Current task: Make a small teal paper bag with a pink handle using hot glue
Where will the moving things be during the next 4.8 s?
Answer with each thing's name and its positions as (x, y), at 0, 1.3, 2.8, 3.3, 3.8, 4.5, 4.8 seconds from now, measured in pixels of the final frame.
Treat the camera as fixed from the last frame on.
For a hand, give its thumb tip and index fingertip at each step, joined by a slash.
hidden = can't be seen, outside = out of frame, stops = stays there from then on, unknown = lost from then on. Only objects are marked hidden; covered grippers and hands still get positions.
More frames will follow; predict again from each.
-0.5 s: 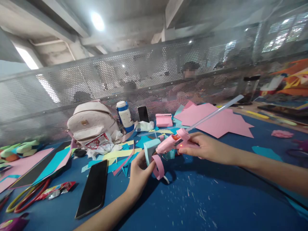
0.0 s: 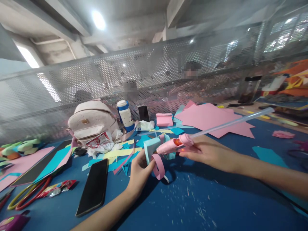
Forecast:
pink hot glue gun: (178, 144) (182, 147) hidden (216, 132) stops
right hand: (181, 154)/(169, 153) (181, 152)/(191, 153) unknown

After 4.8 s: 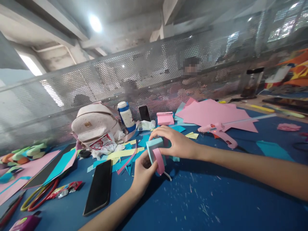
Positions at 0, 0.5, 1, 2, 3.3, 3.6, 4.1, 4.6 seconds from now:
teal paper bag with pink handle: (160, 153) (160, 154) (161, 153) (159, 160) (159, 161) (161, 162) (160, 159) (160, 159)
left hand: (160, 158)/(159, 149) (160, 157)/(159, 149) (160, 158)/(159, 148) (154, 151)/(162, 150) (154, 151)/(164, 154) (155, 152)/(163, 153) (155, 152)/(163, 156) (155, 153)/(163, 152)
right hand: (156, 150)/(151, 142) (157, 149)/(151, 142) (156, 148)/(151, 141) (162, 138)/(154, 144) (171, 127)/(180, 132) (165, 136)/(170, 138) (164, 133)/(162, 140) (164, 133)/(160, 136)

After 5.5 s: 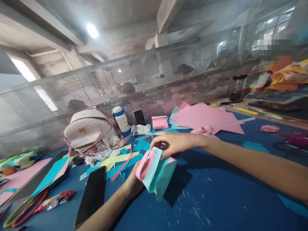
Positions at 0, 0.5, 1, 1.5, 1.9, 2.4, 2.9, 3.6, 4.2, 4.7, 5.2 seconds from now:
teal paper bag with pink handle: (155, 171) (154, 152) (155, 157) (155, 158) (156, 158) (156, 157) (156, 157) (155, 156) (156, 158) (158, 161) (158, 162)
pink hot glue gun: (205, 131) (205, 131) (205, 131) (205, 131) (205, 131) (205, 131) (205, 131) (205, 131) (185, 117) (182, 125) (180, 131)
left hand: (149, 158)/(159, 158) (145, 156)/(140, 144) (147, 157)/(141, 146) (147, 158)/(142, 147) (147, 158)/(142, 147) (147, 158)/(142, 147) (147, 158)/(143, 147) (147, 157)/(143, 146) (147, 154)/(144, 148) stops
right hand: (162, 159)/(152, 152) (159, 145)/(156, 138) (160, 146)/(157, 143) (162, 145)/(161, 144) (163, 145)/(163, 145) (159, 144)/(155, 143) (162, 142)/(160, 142) (224, 144)/(224, 147) (193, 131)/(198, 138) unknown

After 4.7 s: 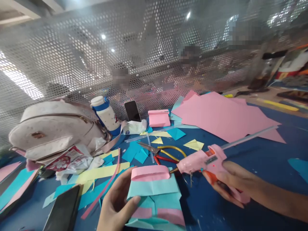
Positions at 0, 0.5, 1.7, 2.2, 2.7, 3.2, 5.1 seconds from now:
teal paper bag with pink handle: (154, 198) (155, 201) (155, 200) (154, 200) (154, 199) (154, 200) (144, 203)
pink hot glue gun: (226, 162) (210, 167) (210, 165) (210, 165) (211, 167) (212, 167) (225, 151)
left hand: (139, 192)/(133, 170) (140, 194)/(133, 172) (140, 194)/(134, 171) (138, 194)/(133, 171) (138, 193)/(132, 171) (138, 194)/(133, 171) (126, 210)/(121, 176)

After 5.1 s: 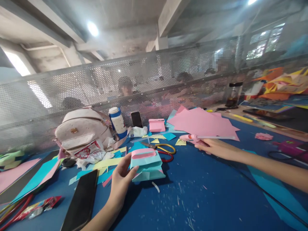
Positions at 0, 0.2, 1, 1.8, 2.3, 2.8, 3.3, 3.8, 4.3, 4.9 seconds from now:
teal paper bag with pink handle: (147, 165) (146, 165) (143, 164) (152, 174) (152, 181) stops
small white strip: (156, 187) (156, 187) hidden (164, 148) (162, 160) (162, 163) (161, 164) stops
left hand: (137, 164)/(133, 152) (138, 164)/(133, 153) (136, 163)/(132, 153) (140, 167)/(142, 156) (140, 170)/(145, 158) (138, 168)/(144, 158) stops
right hand: (195, 144)/(195, 146) (202, 145)/(204, 146) (152, 193)/(149, 201) (165, 147)/(161, 145) (161, 158)/(159, 161) (161, 162)/(157, 161) (161, 163)/(160, 162) (161, 165)/(160, 163) (161, 166)/(161, 164) (161, 163)/(161, 161)

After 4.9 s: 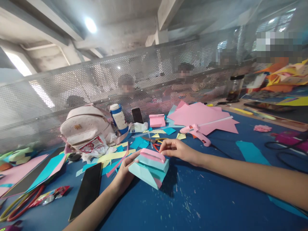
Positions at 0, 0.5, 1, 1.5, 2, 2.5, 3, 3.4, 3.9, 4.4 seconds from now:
teal paper bag with pink handle: (151, 167) (152, 171) (154, 174) (151, 168) (150, 167) (151, 168) (147, 186) (129, 206) (138, 220) (133, 171)
small white strip: (161, 157) (160, 161) (159, 162) (162, 158) (162, 155) (162, 154) (158, 148) hidden hidden hidden
left hand: (139, 159)/(144, 150) (141, 160)/(146, 151) (143, 164)/(148, 152) (139, 159)/(144, 150) (139, 159)/(144, 149) (139, 159)/(144, 150) (139, 163)/(148, 152) unknown
right hand: (160, 153)/(161, 152) (161, 157)/(161, 156) (161, 159)/(161, 157) (161, 157)/(162, 155) (162, 154)/(162, 152) (162, 153)/(162, 151) (162, 152)/(162, 153) (148, 188)/(131, 177) (98, 221)/outside (139, 150)/(140, 148)

